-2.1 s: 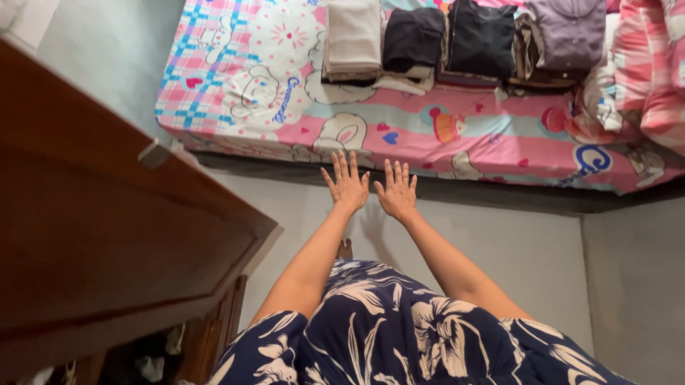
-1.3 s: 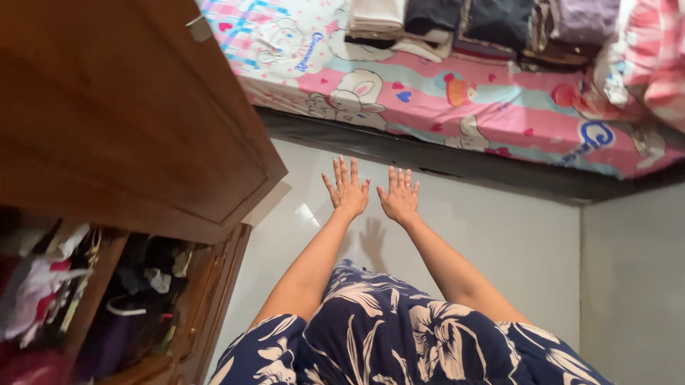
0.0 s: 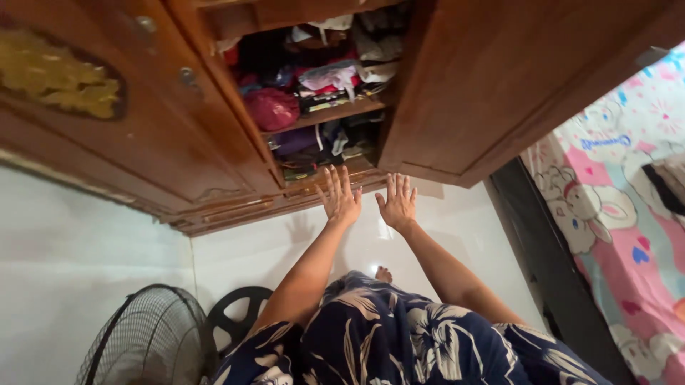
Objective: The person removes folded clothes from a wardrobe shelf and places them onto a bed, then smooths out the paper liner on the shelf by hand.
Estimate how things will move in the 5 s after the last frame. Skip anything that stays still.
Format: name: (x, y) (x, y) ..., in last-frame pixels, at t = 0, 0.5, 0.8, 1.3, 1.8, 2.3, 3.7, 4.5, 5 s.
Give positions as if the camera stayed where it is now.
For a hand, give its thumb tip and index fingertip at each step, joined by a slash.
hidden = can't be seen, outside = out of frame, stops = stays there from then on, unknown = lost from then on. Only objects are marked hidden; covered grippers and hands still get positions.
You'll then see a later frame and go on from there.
left hand: (360, 191)/(343, 167) (342, 178)/(322, 158) (341, 161)/(321, 142) (342, 118)/(319, 98) (342, 56)/(314, 26) outside outside outside outside
right hand: (376, 194)/(391, 173) (356, 182)/(365, 160) (354, 166)/(364, 144) (349, 120)/(361, 95) (347, 53)/(362, 21) outside outside outside outside

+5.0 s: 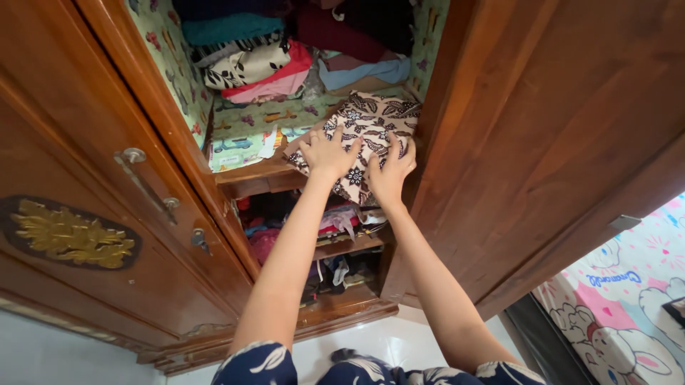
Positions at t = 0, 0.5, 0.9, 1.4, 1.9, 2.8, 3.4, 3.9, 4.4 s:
bundle of folded batik and brown clothes: (359, 139) (361, 143) (355, 153) (357, 157) (365, 178) (383, 239) (384, 275) (391, 320) (428, 344)
left hand: (360, 142)/(339, 123) (364, 139)/(353, 120) (361, 150)/(346, 127) (354, 156)/(342, 124) (360, 171)/(346, 140) (364, 231)/(342, 184) (366, 256)/(341, 212) (377, 289)/(357, 242) (413, 322)/(401, 271)
right hand: (374, 157)/(391, 134) (372, 155)/(395, 132) (376, 164)/(390, 135) (369, 152)/(382, 138) (372, 164)/(385, 137) (379, 217)/(385, 177) (381, 249)/(400, 200) (396, 282)/(411, 241) (428, 319)/(448, 280)

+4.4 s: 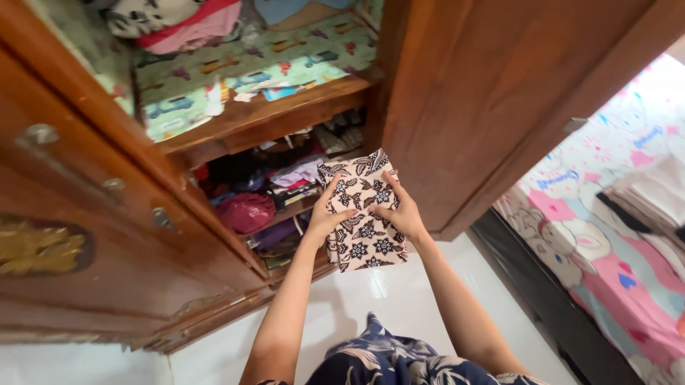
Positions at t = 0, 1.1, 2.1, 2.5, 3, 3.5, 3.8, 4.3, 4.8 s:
bundle of folded batik and brown clothes: (362, 212) (531, 254) outside outside outside outside outside outside outside
left hand: (357, 214)/(341, 172) (493, 253)/(493, 210) (648, 300)/(658, 259) (681, 270)/outside outside outside outside outside outside
right hand: (371, 210)/(385, 173) (507, 265)/(536, 235) (654, 317)/outside outside outside outside outside outside outside

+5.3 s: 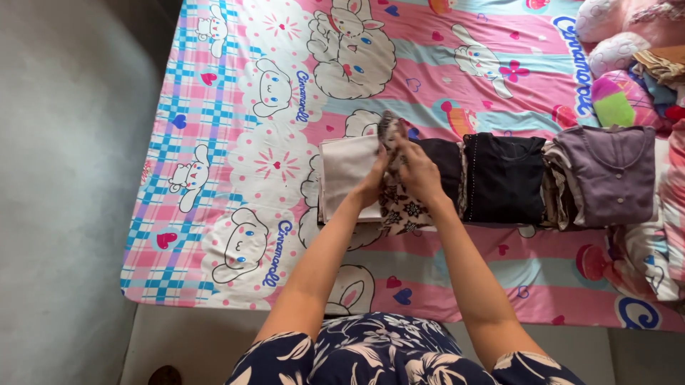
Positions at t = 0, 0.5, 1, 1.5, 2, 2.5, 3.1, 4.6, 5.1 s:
bundle of folded batik and brown clothes: (398, 176) (370, 172) (372, 173) (373, 174) (357, 169) stops
left hand: (382, 150)/(397, 151) (350, 185)/(333, 177) (356, 186)/(329, 173) (365, 202)/(345, 175) (366, 206)/(348, 178) (365, 218)/(347, 191) (364, 240)/(343, 218) outside outside
right hand: (406, 166)/(399, 137) (363, 203)/(359, 180) (365, 205)/(367, 180) (368, 204)/(372, 182) (370, 202)/(376, 185) (372, 212)/(379, 194) (369, 240)/(374, 219) outside/(289, 370) outside

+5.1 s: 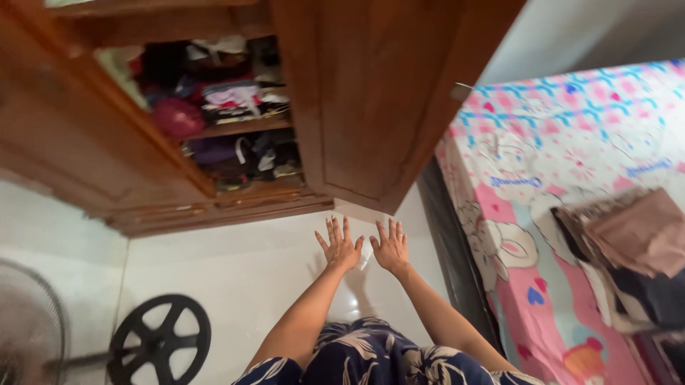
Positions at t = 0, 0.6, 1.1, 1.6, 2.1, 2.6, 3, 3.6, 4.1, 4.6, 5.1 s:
left hand: (362, 238)/(344, 217) (291, 210)/(272, 192) (246, 191)/(228, 172) (221, 154)/(199, 135) (161, 27)/outside outside outside outside outside outside outside
right hand: (371, 238)/(379, 221) (298, 213)/(304, 195) (258, 190)/(264, 172) (234, 162)/(237, 145) (160, 23)/outside outside outside outside outside outside outside

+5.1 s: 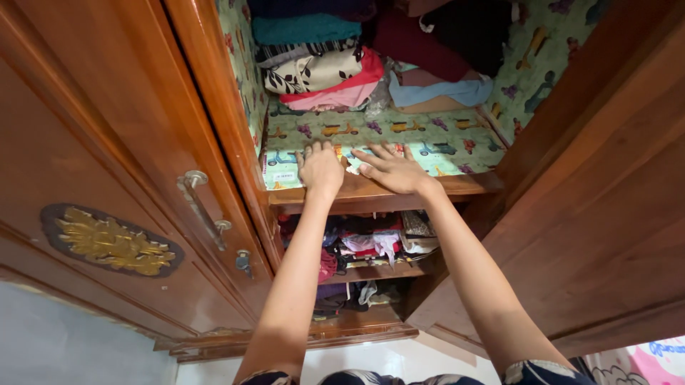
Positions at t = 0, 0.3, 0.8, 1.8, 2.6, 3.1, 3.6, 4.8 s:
left hand: (333, 157)/(326, 146) (331, 156)/(328, 149) (322, 154)/(312, 151) (323, 157)/(313, 143) (289, 129)/(283, 127) (292, 136)/(285, 121) (295, 140)/(276, 130) (224, 57)/(203, 6)
right hand: (359, 172)/(356, 150) (361, 173)/(356, 153) (355, 176)/(350, 155) (350, 151)/(339, 145) (285, 180)/(275, 177) (286, 106)/(282, 115) (270, 122)/(267, 107) (183, 47)/(184, 27)

